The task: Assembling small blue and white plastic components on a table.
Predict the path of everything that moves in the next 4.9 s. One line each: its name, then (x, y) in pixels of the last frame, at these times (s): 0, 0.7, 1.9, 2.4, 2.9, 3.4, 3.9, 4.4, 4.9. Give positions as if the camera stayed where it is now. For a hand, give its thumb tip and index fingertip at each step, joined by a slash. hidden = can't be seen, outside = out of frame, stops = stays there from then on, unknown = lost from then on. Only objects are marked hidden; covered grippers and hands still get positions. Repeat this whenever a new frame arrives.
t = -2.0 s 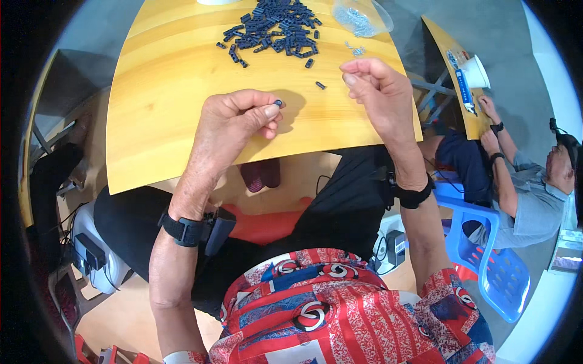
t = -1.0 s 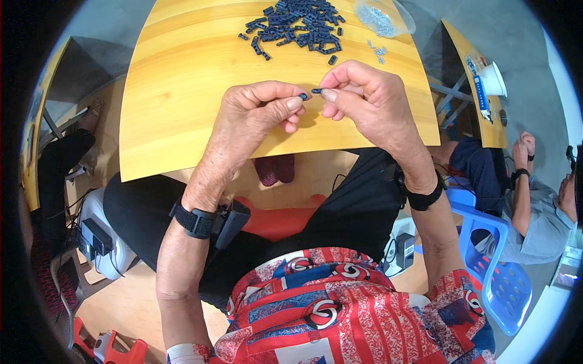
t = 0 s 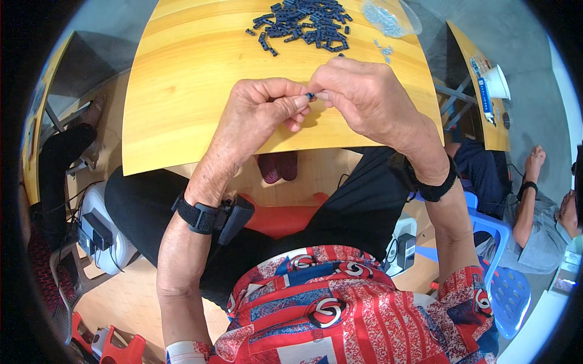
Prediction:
dark blue plastic housing: (310, 96) (305, 84) (308, 87) (303, 96) (307, 93) (312, 91) (313, 94) (429, 106) hidden
small dark blue plastic plunger: (313, 96) (307, 79) hidden hidden hidden hidden hidden hidden hidden
left hand: (303, 102)/(309, 99) (296, 89)/(303, 87) (300, 91)/(309, 92) (298, 103)/(308, 104) (300, 110)/(309, 115) (305, 97)/(311, 100) (307, 102)/(310, 101) (299, 105)/(300, 110) (294, 108)/(297, 108)
right hand: (329, 95)/(326, 91) (326, 91)/(322, 73) (314, 99)/(329, 98) (309, 119)/(326, 113) (308, 125)/(323, 118) (314, 107)/(324, 99) (314, 107)/(323, 99) (421, 116)/(423, 100) (431, 110)/(434, 103)

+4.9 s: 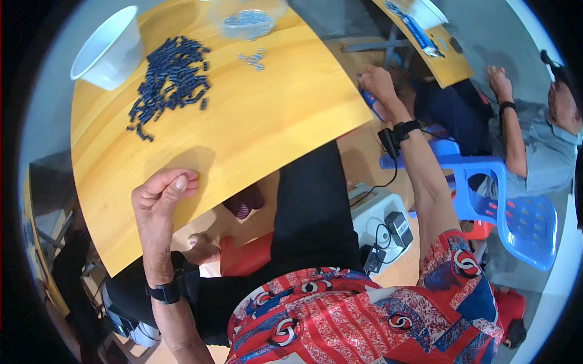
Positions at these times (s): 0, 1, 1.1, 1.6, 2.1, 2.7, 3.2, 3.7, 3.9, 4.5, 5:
dark blue plastic housing: hidden hidden hidden hidden (166, 163) (176, 177) (177, 169) (186, 181) (191, 177) (183, 182) (177, 186)
small dark blue plastic plunger: (149, 138) (149, 138) (149, 138) (149, 138) (149, 138) (155, 133) (234, 94) stops
left hand: (182, 180)/(189, 176) (198, 185)/(202, 179) (199, 186)/(202, 180) (197, 182)/(200, 176) (168, 170)/(173, 158) (178, 182)/(184, 179) (180, 177)/(179, 162) (191, 188)/(187, 181) (195, 185)/(192, 176) (191, 190)/(189, 184) (173, 194)/(171, 186)
right hand: (362, 78)/(362, 68) (209, 92)/(209, 91) (203, 89)/(204, 88) (200, 97)/(204, 92) (174, 167)/(176, 160) (162, 131)/(165, 124) (245, 94)/(246, 90) (285, 63)/(281, 58) (287, 65)/(286, 61) (282, 67)/(280, 62) (278, 76)/(273, 71)

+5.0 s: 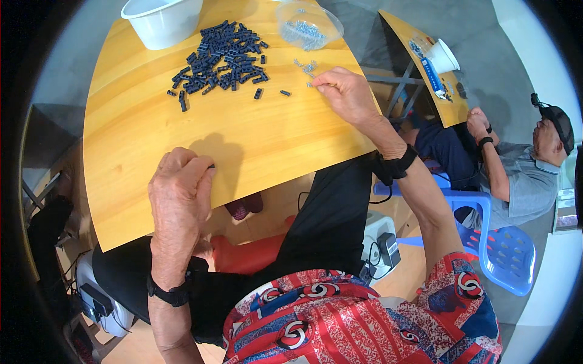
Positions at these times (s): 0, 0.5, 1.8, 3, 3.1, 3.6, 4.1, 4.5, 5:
dark blue plastic housing: (212, 166) (212, 165) (226, 148) (217, 141) (214, 140) (219, 139) (231, 148) (239, 151) (242, 156)
small silver metal spring: (310, 85) (309, 86) (232, 143) (213, 165) (214, 161) (210, 162) (241, 149) (243, 158) (244, 161)
left hand: (205, 173)/(205, 164) (204, 171)/(205, 162) (217, 155)/(225, 149) (212, 149)/(217, 140) (208, 148)/(215, 140) (213, 150)/(219, 139) (224, 156)/(231, 147) (231, 161)/(239, 150) (234, 167)/(241, 155)
right hand: (321, 88)/(317, 83) (315, 87)/(312, 83) (250, 140)/(250, 137) (234, 156)/(230, 151) (234, 158)/(230, 149) (229, 153)/(229, 142) (260, 136)/(245, 129) (258, 148)/(245, 138) (257, 150)/(246, 139)

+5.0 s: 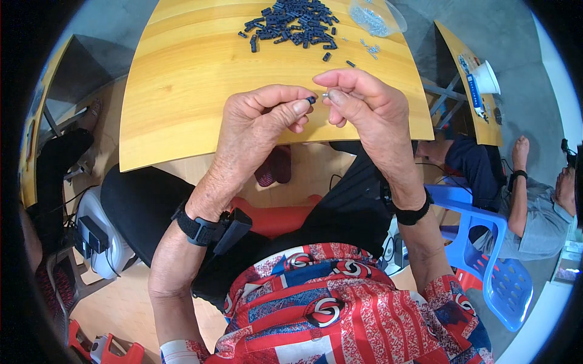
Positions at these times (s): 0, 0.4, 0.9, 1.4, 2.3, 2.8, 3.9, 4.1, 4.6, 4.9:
small dark blue plastic plunger: (351, 64) (351, 64) (351, 64) (351, 64) (351, 64) (351, 64) (318, 95) (312, 101) (312, 105) (306, 102)
small silver metal spring: (325, 95) (330, 92) (313, 97) (314, 100) (314, 106) hidden hidden hidden hidden hidden
right hand: (330, 96)/(320, 85) (334, 90)/(323, 85) (315, 98)/(316, 95) (314, 110)/(313, 101) (319, 102)/(310, 102) (318, 106)/(310, 106) (326, 97)/(325, 92) (322, 101)/(319, 97) (320, 101)/(319, 97) (313, 101)/(315, 98)

